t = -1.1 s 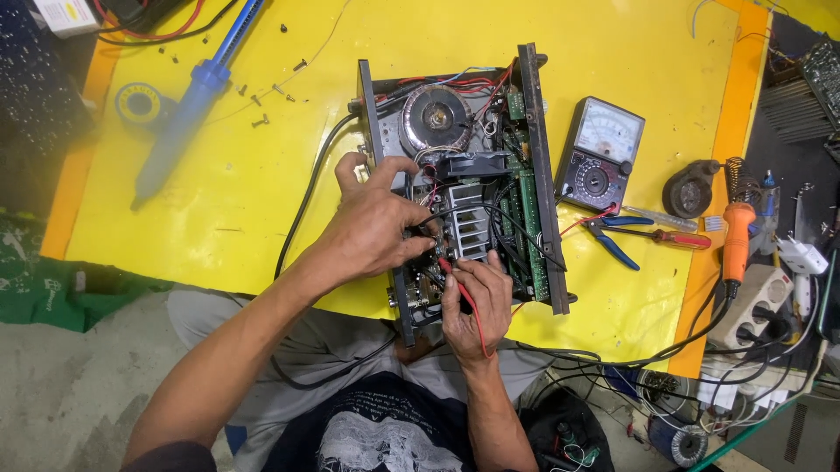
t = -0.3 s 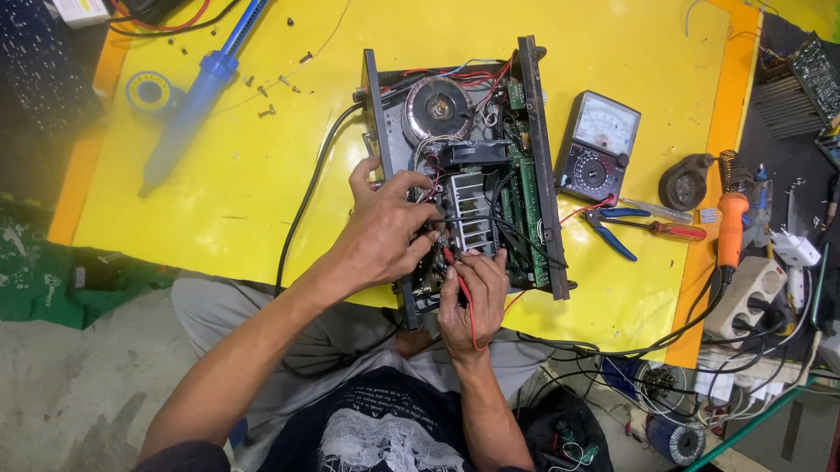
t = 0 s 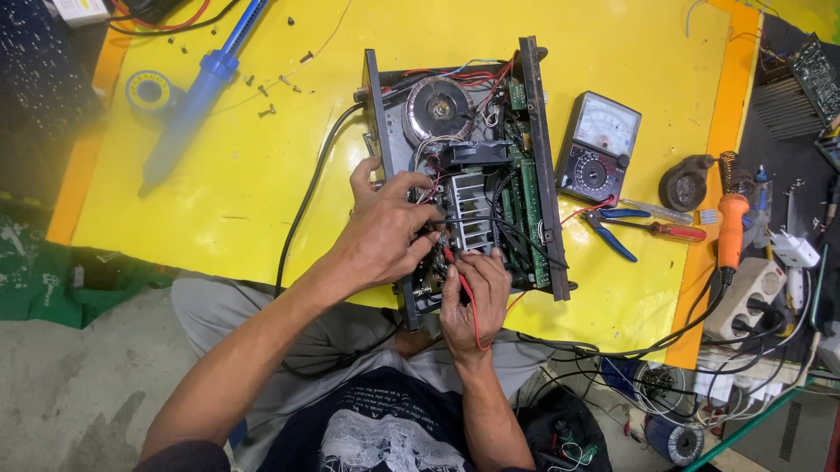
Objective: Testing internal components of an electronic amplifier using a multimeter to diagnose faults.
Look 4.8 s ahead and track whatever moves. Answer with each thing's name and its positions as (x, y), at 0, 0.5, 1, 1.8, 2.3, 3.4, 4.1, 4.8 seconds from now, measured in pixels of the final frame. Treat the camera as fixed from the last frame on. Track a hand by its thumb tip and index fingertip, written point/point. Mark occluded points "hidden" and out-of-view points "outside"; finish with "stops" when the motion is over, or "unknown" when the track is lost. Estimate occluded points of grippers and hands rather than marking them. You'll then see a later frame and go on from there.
red multimeter probe: (449, 256) (450, 250) (453, 252) (452, 266) (451, 265) (489, 260) (466, 249) (457, 273)
black multimeter probe: (434, 226) (435, 228) (433, 227) (435, 256) (436, 256) (455, 275) (436, 231) (432, 258)
left hand: (436, 233)/(438, 227) (435, 233)/(437, 227) (433, 234)/(437, 227) (435, 259)/(441, 254) (434, 261)/(442, 254) (459, 277)/(454, 269) (444, 243)/(435, 237) (442, 265)/(437, 254)
right hand: (451, 265)/(456, 262) (454, 254)/(457, 253) (459, 265)/(463, 262) (457, 273)/(460, 273) (457, 274)/(459, 272) (475, 287)/(477, 270) (444, 274)/(447, 262) (463, 294)/(469, 285)

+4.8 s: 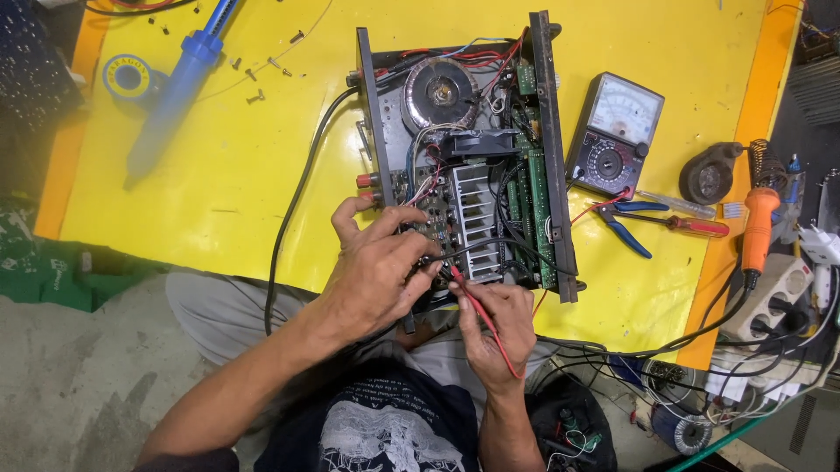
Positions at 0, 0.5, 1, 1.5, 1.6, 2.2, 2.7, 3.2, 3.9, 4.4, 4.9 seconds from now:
red multimeter probe: (457, 274) (443, 280) (452, 266) (453, 264) (453, 264) (454, 264) (457, 266) (453, 260) (444, 297) (498, 286) (454, 265)
black multimeter probe: (429, 260) (428, 263) (434, 255) (435, 258) (434, 258) (434, 258) (435, 259) (386, 239) (407, 305) (423, 253) (429, 240)
left hand: (439, 267)/(434, 255) (433, 262)/(429, 260) (439, 258)/(438, 254) (437, 261)/(437, 257) (439, 261)/(437, 257) (437, 261)/(436, 258) (436, 263)/(438, 258) (415, 228)/(414, 225) (446, 318)/(430, 303) (441, 257)/(428, 247) (439, 247)/(430, 235)
right hand: (462, 295)/(469, 287) (447, 292)/(451, 288) (456, 277)/(461, 275) (450, 263)/(459, 262) (450, 263)/(459, 262) (451, 263)/(457, 262) (450, 264)/(458, 262) (457, 273)/(458, 267) (441, 325)/(447, 312) (511, 301)/(520, 289) (457, 288)/(461, 278)

